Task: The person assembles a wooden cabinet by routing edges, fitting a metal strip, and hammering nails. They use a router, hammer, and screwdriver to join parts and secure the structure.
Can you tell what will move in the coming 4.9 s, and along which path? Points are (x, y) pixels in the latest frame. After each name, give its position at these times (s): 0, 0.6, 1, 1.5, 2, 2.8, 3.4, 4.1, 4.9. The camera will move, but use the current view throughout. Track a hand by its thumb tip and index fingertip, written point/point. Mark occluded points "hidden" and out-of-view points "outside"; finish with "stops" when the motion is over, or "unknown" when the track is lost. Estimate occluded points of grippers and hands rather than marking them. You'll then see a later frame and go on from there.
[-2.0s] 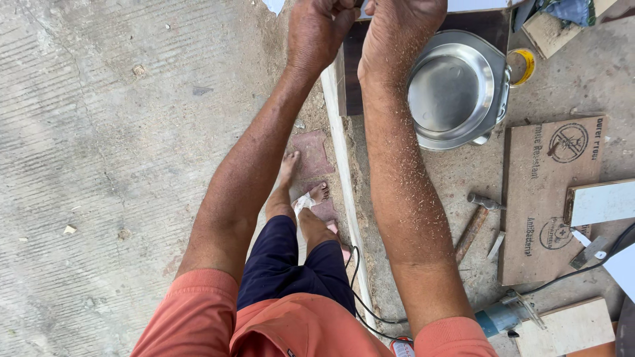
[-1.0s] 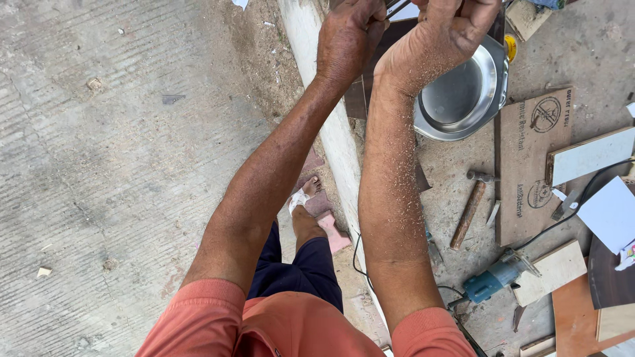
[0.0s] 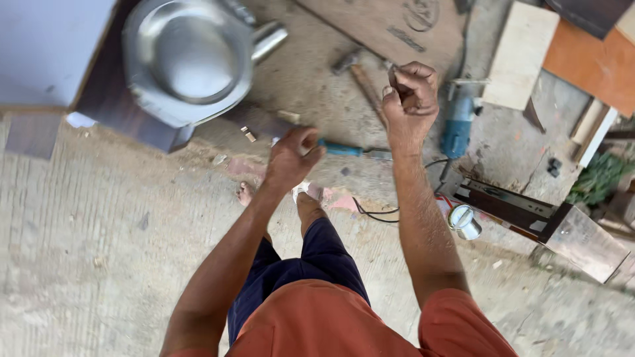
blue-handled chisel: (355, 152) (355, 152) (356, 150) (379, 92) (370, 40) (386, 30) (385, 41) (391, 45) (400, 42)
thin dark brown edging strip: (399, 81) (426, 118) (416, 105) (412, 111) (409, 114) (419, 110) (420, 106) (415, 112) (413, 118)
left hand: (326, 147)/(320, 126) (339, 152)/(335, 132) (330, 150)/(333, 140) (385, 113)/(393, 83) (386, 54)/(385, 36) (392, 41)/(387, 26) (401, 62)/(391, 46) (408, 53)/(393, 49) (416, 50)/(413, 40)
right hand: (390, 88)/(398, 75) (401, 79)/(406, 71) (388, 64)/(394, 56) (387, 71)/(391, 66) (387, 75)/(389, 70) (393, 64)/(399, 58) (394, 58)/(405, 47) (387, 65)/(411, 45) (386, 73)/(409, 56)

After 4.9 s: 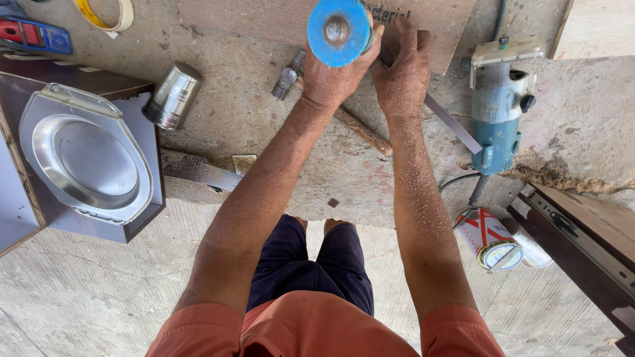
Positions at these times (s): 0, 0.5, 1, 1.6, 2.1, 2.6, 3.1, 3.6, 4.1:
blue-handled chisel: (343, 33) (348, 41) (364, 47) (368, 45) (363, 32) (296, 120) (324, 146) (324, 153) (324, 153)
wooden-handled hammer: (340, 114) (340, 114) (340, 114) (331, 120) (183, 202) (248, 133) (268, 120) (284, 117) (284, 117)
left hand: (389, 21)/(378, 9) (388, 38)/(387, 19) unknown

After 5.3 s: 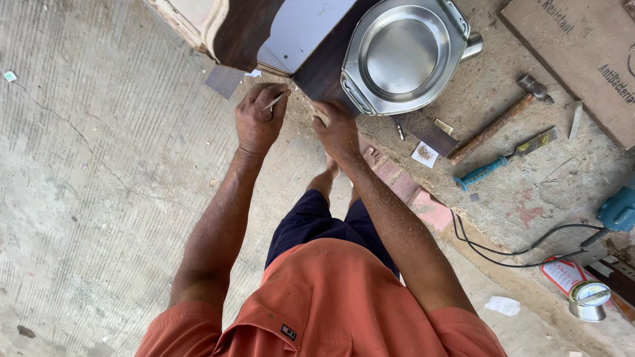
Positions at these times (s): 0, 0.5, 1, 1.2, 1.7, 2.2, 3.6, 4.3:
thin dark brown edging strip: (296, 93) (285, 86) (257, 66) (251, 70) (223, 64) (217, 71) (326, 51) (338, 52)
left hand: (289, 88)/(284, 81) (290, 85)/(284, 72) (278, 78)/(268, 78) (276, 76)/(264, 73) (267, 53)/(249, 51) (270, 58)/(258, 54) (305, 64)/(298, 66) (306, 66)/(301, 66)
right hand: (308, 112)/(309, 92) (285, 100)/(291, 69) (249, 71)/(254, 44) (241, 75)/(247, 45) (223, 70)/(230, 38) (225, 79)/(222, 46) (262, 48)/(268, 34) (268, 46)/(284, 26)

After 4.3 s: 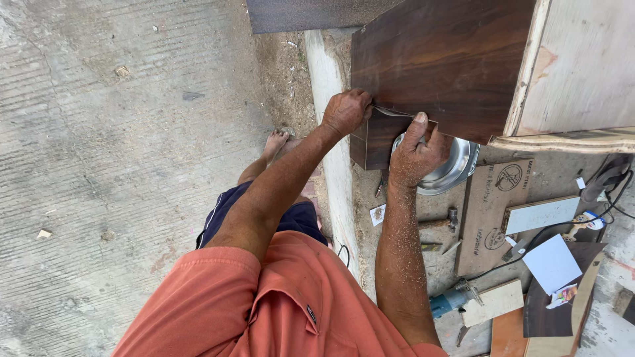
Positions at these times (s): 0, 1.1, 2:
thin dark brown edging strip: (395, 113) (394, 112) (396, 162)
left hand: (375, 104)/(368, 98) (381, 111)/(368, 104) (365, 137)/(358, 122)
right hand: (423, 108)/(436, 102) (414, 113)/(428, 108) (406, 195)/(419, 186)

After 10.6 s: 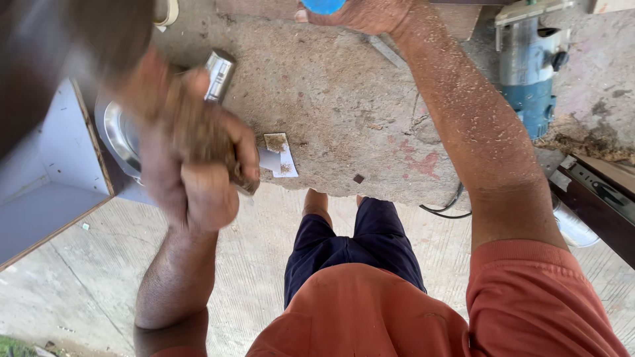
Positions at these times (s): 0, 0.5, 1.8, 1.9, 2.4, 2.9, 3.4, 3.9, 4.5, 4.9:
wooden-handled hammer: (154, 99) (229, 81) (318, 115) stops
thin dark brown edging strip: hidden hidden (309, 75) (286, 116) (272, 168) (210, 195) (7, 275) (84, 225) (83, 220) (79, 220)
left hand: (211, 154)/(211, 80) (239, 100)/(240, 67) (272, 118)/(275, 103) (249, 130)/(261, 113) (244, 166)/(258, 164) (206, 208)/(201, 196) (20, 285)/(13, 287) (46, 258)/(40, 259) (60, 240)/(57, 239) (64, 236)/(58, 239)

